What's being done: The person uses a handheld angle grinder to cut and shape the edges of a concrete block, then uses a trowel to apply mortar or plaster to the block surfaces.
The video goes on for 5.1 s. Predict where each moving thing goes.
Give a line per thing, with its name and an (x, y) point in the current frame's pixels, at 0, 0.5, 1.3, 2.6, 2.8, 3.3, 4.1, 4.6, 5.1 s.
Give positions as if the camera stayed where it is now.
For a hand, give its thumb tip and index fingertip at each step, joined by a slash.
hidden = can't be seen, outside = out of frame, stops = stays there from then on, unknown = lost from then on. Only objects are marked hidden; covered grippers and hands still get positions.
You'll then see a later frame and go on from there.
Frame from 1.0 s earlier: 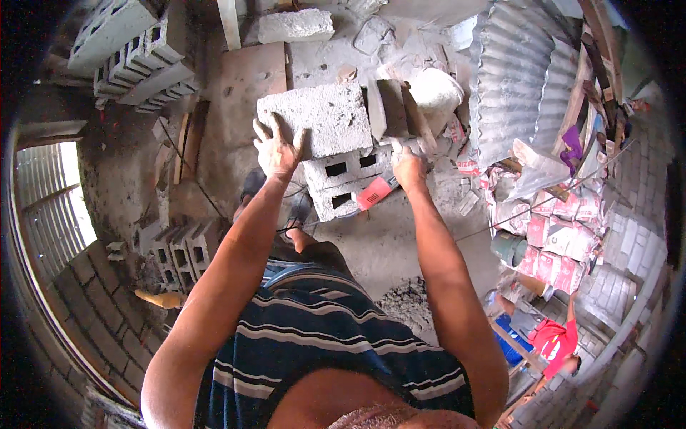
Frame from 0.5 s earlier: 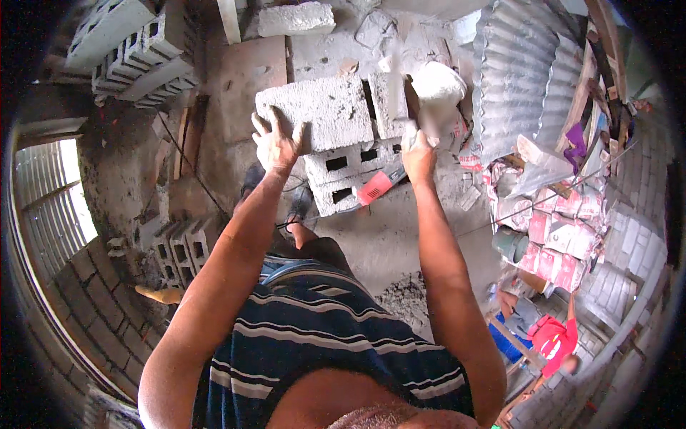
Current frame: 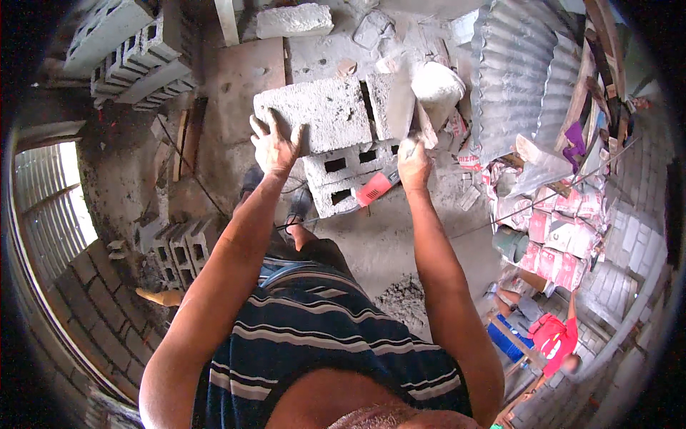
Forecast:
metal trowel: (401, 110) (391, 111) (377, 121) (337, 165) (312, 173) (312, 173) (312, 173) hidden hidden
yellow power hammer drill with chisel bit: (161, 297) (161, 297) (161, 297) (161, 297) (161, 297) (160, 293) (100, 301) (107, 279) (51, 170)
left hand: (305, 124)/(267, 106) (305, 125)/(268, 107) (303, 125)/(266, 107) (226, 276)/(222, 271) (198, 277)/(181, 285) (171, 284)/(168, 296) (120, 307)/(112, 303) (120, 280)/(116, 263) unknown
right hand: (402, 141)/(412, 141) (397, 148)/(406, 147) (392, 160)/(402, 160) (372, 166)/(376, 149) (331, 167)/(329, 156) (338, 133)/(341, 123) (129, 179)/(123, 165) (118, 269)/(102, 248) (75, 168)/(78, 168)

